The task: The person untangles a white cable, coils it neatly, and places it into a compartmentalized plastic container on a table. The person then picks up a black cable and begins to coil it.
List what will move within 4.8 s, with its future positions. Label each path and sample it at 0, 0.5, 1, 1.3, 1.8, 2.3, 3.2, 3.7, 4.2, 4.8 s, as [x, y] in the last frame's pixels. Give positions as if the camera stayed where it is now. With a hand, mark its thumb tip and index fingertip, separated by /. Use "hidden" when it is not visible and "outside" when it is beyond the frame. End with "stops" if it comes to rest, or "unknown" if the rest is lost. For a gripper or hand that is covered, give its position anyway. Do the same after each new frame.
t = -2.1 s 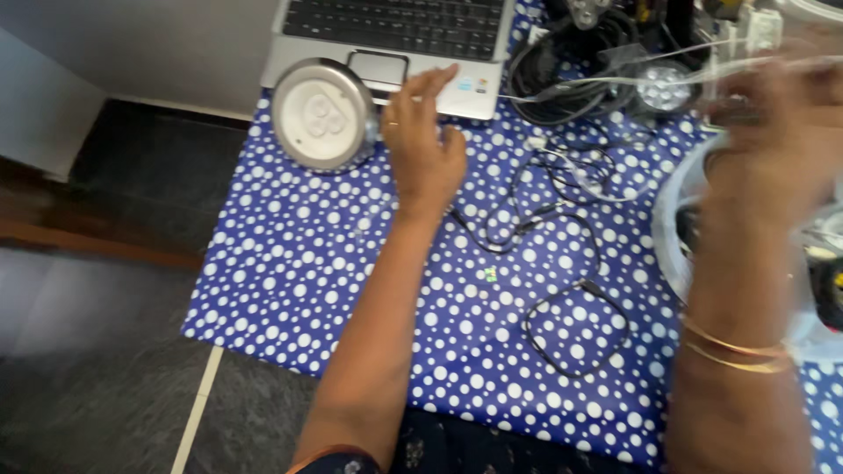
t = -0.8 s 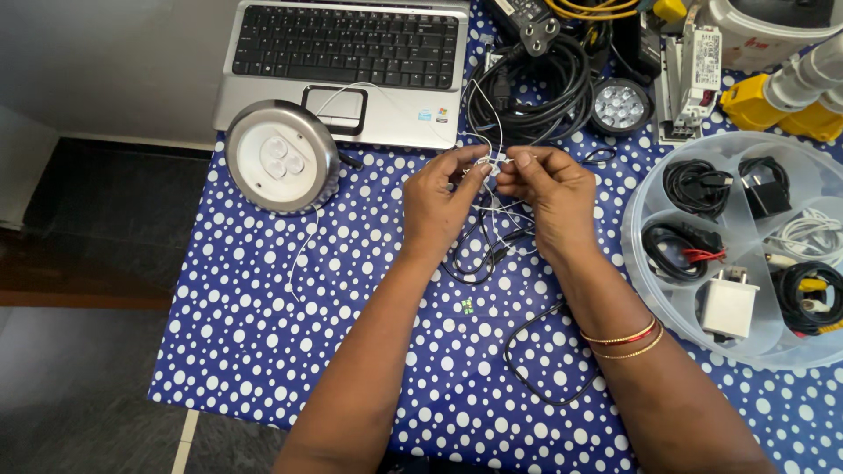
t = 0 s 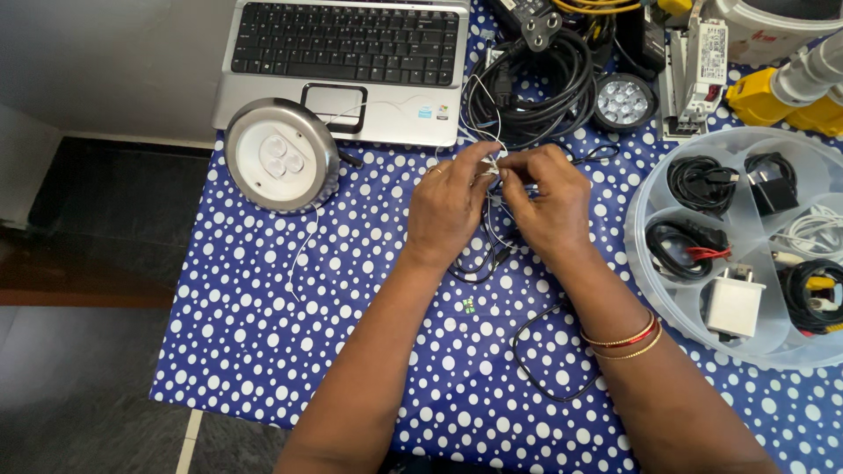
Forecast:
left hand: [493, 175]/[493, 143] [497, 173]/[499, 140] [491, 172]/[482, 136] [494, 171]/[484, 144] [489, 176]/[501, 183] [485, 175]/[495, 185] [483, 161]/[486, 153] [484, 162]/[488, 153] [486, 167]/[494, 155] [499, 182]/[492, 167]
right hand: [505, 170]/[506, 164] [504, 174]/[508, 169] [524, 157]/[521, 147] [510, 164]/[509, 164] [516, 157]/[516, 154] [501, 171]/[500, 167] [510, 163]/[503, 164] [506, 166]/[509, 158] [504, 172]/[515, 146] [519, 161]/[530, 138]

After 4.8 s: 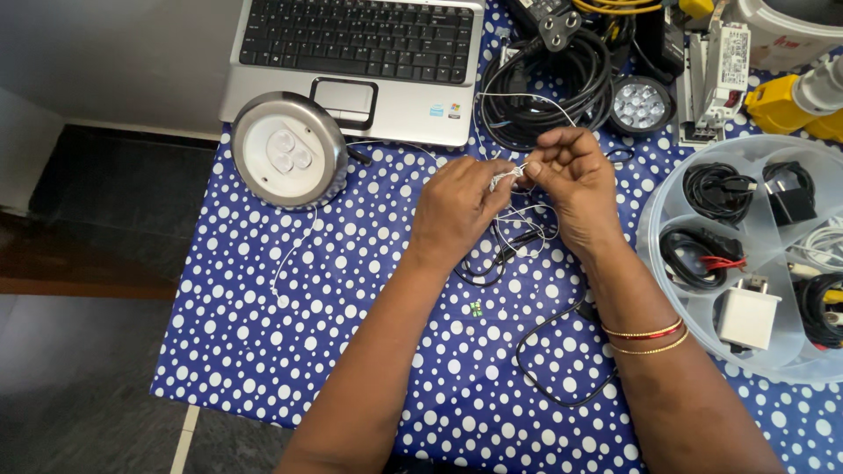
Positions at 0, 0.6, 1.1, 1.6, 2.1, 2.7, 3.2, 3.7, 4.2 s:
left hand: [512, 183]/[506, 167] [504, 186]/[497, 181] [497, 183]/[486, 180] [499, 172]/[503, 158] [495, 167]/[504, 158] [500, 168]/[505, 160] [501, 170]/[508, 160] [498, 167]/[504, 155] [505, 178]/[513, 163]
right hand: [533, 162]/[544, 139] [522, 173]/[539, 147] [515, 177]/[528, 146] [523, 172]/[526, 164] [525, 171]/[530, 166] [520, 169]/[529, 169] [517, 173]/[521, 174] [520, 173]/[523, 163] [521, 177]/[538, 156]

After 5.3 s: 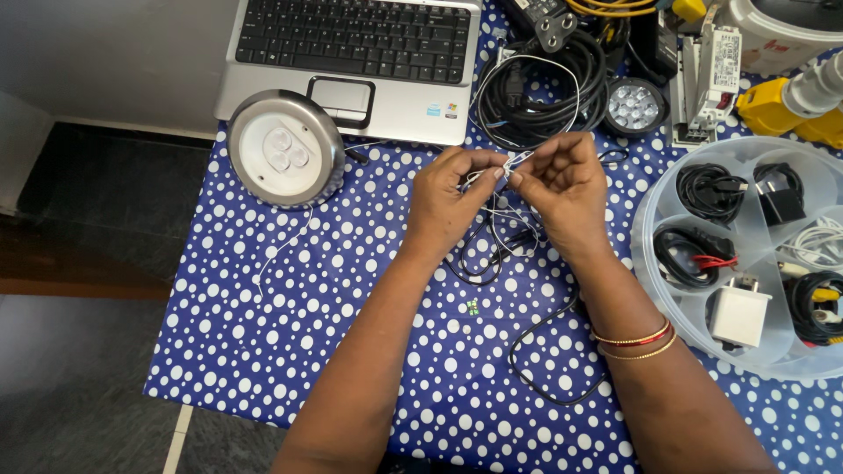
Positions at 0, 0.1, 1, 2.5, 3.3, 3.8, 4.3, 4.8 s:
thin white cable: [508, 169] [507, 170] [505, 177] [496, 176] [501, 189] [496, 189] [505, 204] [505, 213]
left hand: [497, 172]/[501, 160] [498, 173]/[503, 160] [501, 183]/[498, 167] [486, 167]/[479, 174] [492, 167]/[481, 177] [476, 153]/[464, 161] [486, 165]/[473, 170] [475, 168]/[463, 175]
right hand: [516, 174]/[544, 151] [514, 177]/[541, 152] [515, 173]/[524, 169] [503, 187]/[509, 184] [521, 176]/[525, 167] [546, 178]/[543, 176] [582, 204]/[581, 113] [726, 234]/[799, 91]

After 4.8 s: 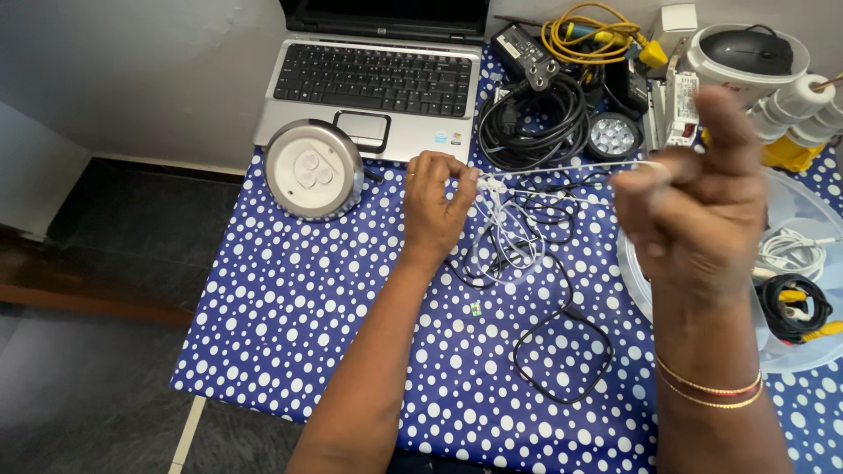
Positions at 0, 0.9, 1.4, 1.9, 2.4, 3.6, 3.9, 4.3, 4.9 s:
thin white cable: [498, 200] [503, 220] [495, 187] [508, 206] [509, 206] [512, 200] [503, 192] [504, 194] [493, 188]
left hand: [474, 172]/[464, 179] [503, 192]/[487, 192] [459, 167]/[447, 175] [501, 191]/[486, 189] [499, 193]/[493, 184] [505, 199]/[504, 192] [496, 191]/[492, 189] [497, 197]/[494, 195] [492, 185]/[484, 182]
right hand: [656, 195]/[690, 94] [512, 200]/[521, 192] [628, 160]/[628, 165] [517, 195]/[509, 178] [517, 189]/[523, 186] [526, 179]/[533, 180] [522, 183]/[529, 183] [515, 190]/[519, 189] [506, 196]/[510, 187]

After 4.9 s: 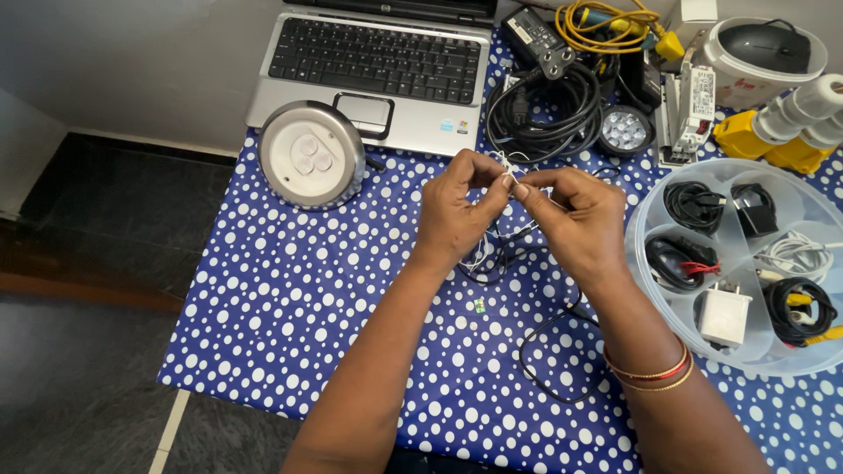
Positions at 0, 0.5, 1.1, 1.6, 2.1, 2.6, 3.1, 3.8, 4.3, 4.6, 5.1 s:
thin white cable: [508, 182] [499, 195] [512, 182] [503, 184] [492, 145] [520, 180] [528, 178] [528, 182] [518, 191] [522, 192] [522, 198]
left hand: [508, 179]/[499, 175] [466, 156]/[464, 150] [495, 174]/[499, 146] [465, 148]/[468, 149] [342, 118]/[347, 120] [508, 167]/[506, 165] [521, 184]/[518, 161] [521, 184]/[523, 170] [509, 177]/[514, 165] [512, 183]/[518, 173] [517, 190]/[522, 177]
right hand: [522, 190]/[526, 181] [598, 163]/[620, 120] [545, 180]/[543, 173] [574, 160]/[574, 153] [828, 108]/[829, 94] [542, 194]/[550, 143] [550, 178]/[545, 166] [543, 180]/[538, 176] [542, 184]/[532, 175] [538, 189]/[536, 184] [534, 192]/[536, 187]

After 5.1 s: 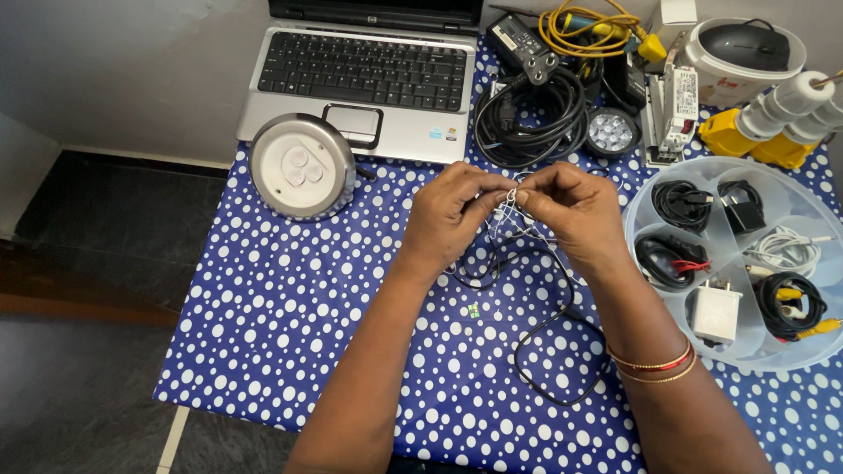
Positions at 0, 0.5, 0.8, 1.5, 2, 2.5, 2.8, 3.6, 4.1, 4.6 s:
thin white cable: [510, 203] [506, 193] [504, 194] [503, 199] [490, 198] [519, 182] [513, 207] [506, 199] [501, 203] [508, 201]
left hand: [504, 195]/[509, 182] [494, 186]/[498, 174] [496, 188]/[499, 176] [503, 192]/[501, 180] [466, 175]/[461, 170] [459, 170]/[454, 167] [470, 173]/[464, 169] [503, 190]/[490, 179] [481, 184]/[465, 172] [499, 188]/[503, 170]
right hand: [522, 196]/[524, 192] [525, 190]/[528, 171] [521, 196]/[527, 177] [509, 199]/[519, 187] [538, 203]/[536, 206] [795, 161]/[731, 177] [611, 202]/[605, 198] [512, 204]/[520, 196] [533, 197]/[535, 193] [547, 188]/[542, 184]

